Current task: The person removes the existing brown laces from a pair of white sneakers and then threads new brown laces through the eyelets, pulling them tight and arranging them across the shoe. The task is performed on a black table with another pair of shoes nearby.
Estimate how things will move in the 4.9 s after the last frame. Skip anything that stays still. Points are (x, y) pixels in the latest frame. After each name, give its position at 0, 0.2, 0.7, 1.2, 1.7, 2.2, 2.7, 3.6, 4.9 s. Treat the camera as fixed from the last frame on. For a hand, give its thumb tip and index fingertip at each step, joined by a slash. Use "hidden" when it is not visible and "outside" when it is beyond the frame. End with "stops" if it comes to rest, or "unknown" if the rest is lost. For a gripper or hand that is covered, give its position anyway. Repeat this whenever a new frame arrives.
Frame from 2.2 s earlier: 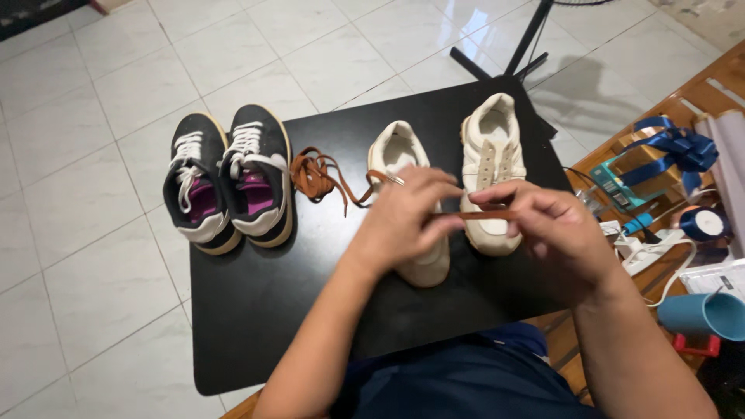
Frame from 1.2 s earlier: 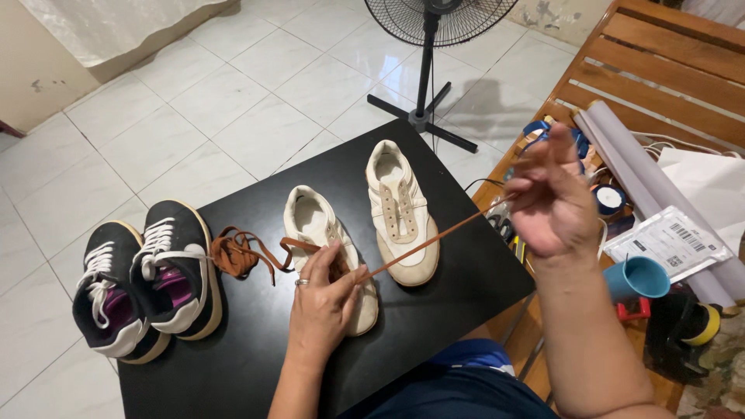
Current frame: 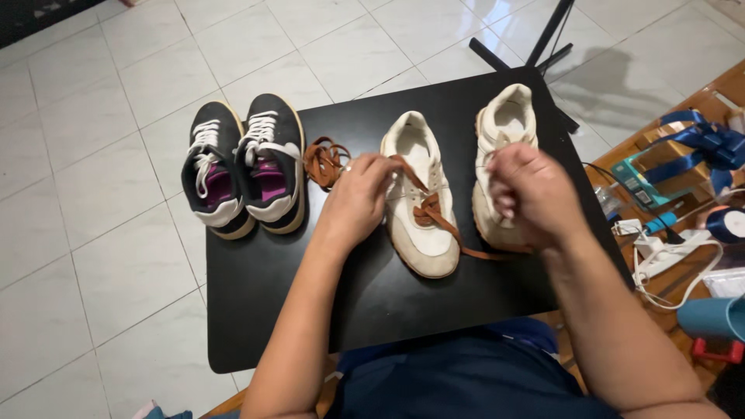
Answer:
brown shoelace: (436, 216) (429, 217) (426, 213) (429, 203) (427, 198) (425, 202) (422, 198) (421, 198) (404, 182)
left hand: (386, 185)/(396, 163) (407, 190)/(407, 157) (415, 195)/(399, 174) (408, 200)/(407, 191) (410, 202)/(407, 195) (410, 202)/(406, 197) (409, 202)/(405, 196) (415, 187)/(407, 192) (365, 95)/(358, 99)
right hand: (502, 155)/(492, 165) (462, 185)/(451, 192) (442, 212)/(433, 227) (423, 220)/(431, 229) (416, 216)/(428, 224) (420, 222)/(426, 219) (418, 222)/(428, 222) (416, 221)/(423, 214) (417, 220)/(424, 215)

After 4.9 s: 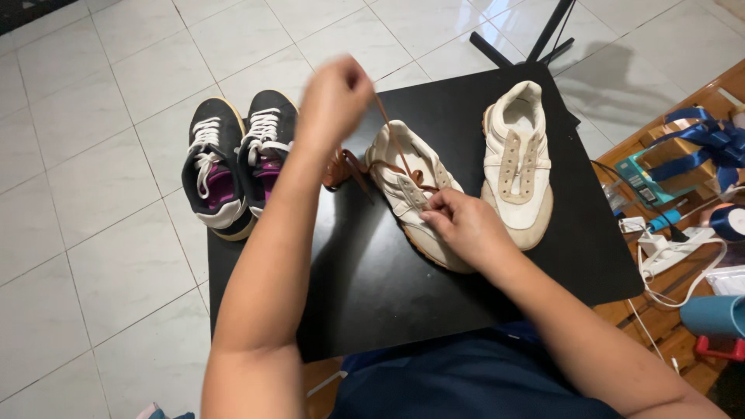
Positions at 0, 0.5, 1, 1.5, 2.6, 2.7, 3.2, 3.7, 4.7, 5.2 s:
white and beige sneaker: (420, 198) (429, 201) (429, 202) (426, 198) (413, 215) (413, 215) (414, 215) (416, 216) (408, 216) (405, 216)
brown shoelace: (412, 176) (430, 209) (431, 212) (428, 207) (421, 229) (420, 230) (418, 230) (419, 227) (408, 206) (404, 211)
left hand: (374, 86)/(367, 90) (424, 186)/(424, 186) (419, 194)/(416, 191) (419, 181)/(414, 173) (412, 218)/(394, 213) (411, 222)/(399, 215) (407, 225)/(403, 219) (402, 205)/(402, 201) (404, 134)/(397, 126) (379, 213)/(386, 178)
right hand: (425, 214)/(432, 209) (430, 204)/(432, 221) (432, 206)/(433, 220) (431, 200)/(430, 216) (418, 219)/(421, 234) (417, 219)/(421, 233) (415, 221)/(417, 234) (421, 220)/(414, 231) (417, 230)/(405, 226) (396, 210)/(402, 216)

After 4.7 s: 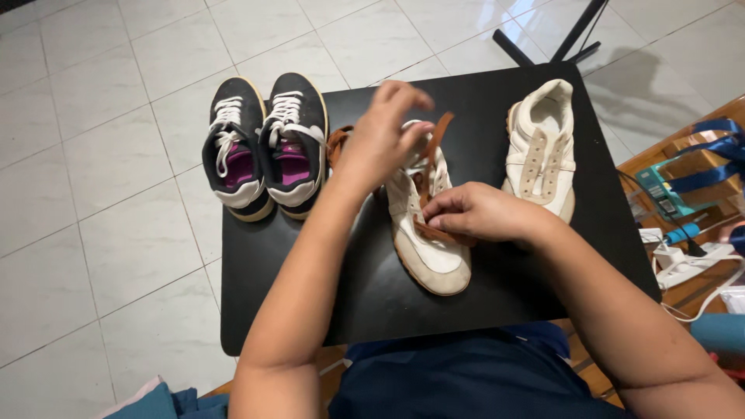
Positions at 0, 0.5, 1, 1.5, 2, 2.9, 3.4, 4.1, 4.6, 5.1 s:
brown shoelace: (426, 200) (421, 205) (431, 214) (432, 210) (436, 212) (436, 214) (436, 217) (440, 213) (435, 209) (433, 211)
left hand: (429, 126)/(422, 118) (397, 205)/(407, 170) (411, 224)/(401, 179) (419, 225)/(402, 184) (429, 218)/(420, 191) (419, 202)/(421, 196) (426, 216)/(427, 206) (427, 211)/(433, 200) (412, 194)/(421, 172) (418, 191)/(423, 162)
right hand: (433, 224)/(421, 221) (413, 204)/(418, 210) (422, 171)/(426, 164) (447, 112)/(449, 118) (454, 137)/(448, 142) (449, 189)/(441, 186) (446, 196)/(448, 188) (443, 177)/(449, 167) (442, 171)/(443, 164) (444, 171)/(444, 165)

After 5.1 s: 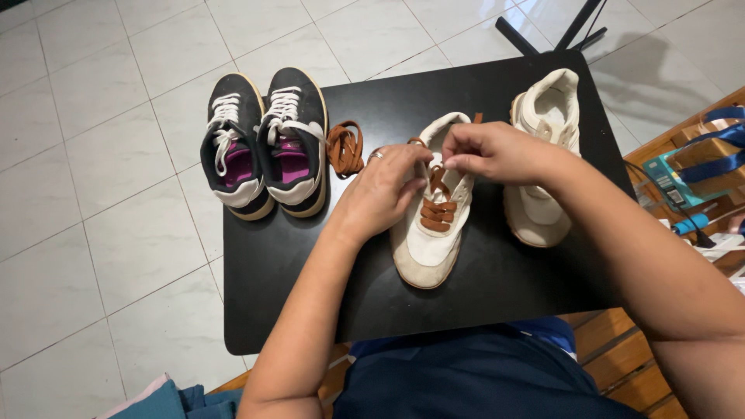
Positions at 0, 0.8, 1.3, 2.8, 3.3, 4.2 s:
brown shoelace: (438, 205) (436, 206) (458, 200) (476, 218) (464, 218) (493, 239)
left hand: (422, 185)/(427, 155) (428, 160)/(426, 156) (429, 159)/(429, 153) (480, 188)/(475, 176) (439, 232)/(434, 222) (506, 263)/(500, 240)
right hand: (449, 164)/(449, 158) (440, 190)/(442, 184) (594, 196)/(580, 205) (489, 180)/(473, 169) (572, 160)/(557, 160) (553, 205)/(532, 208)

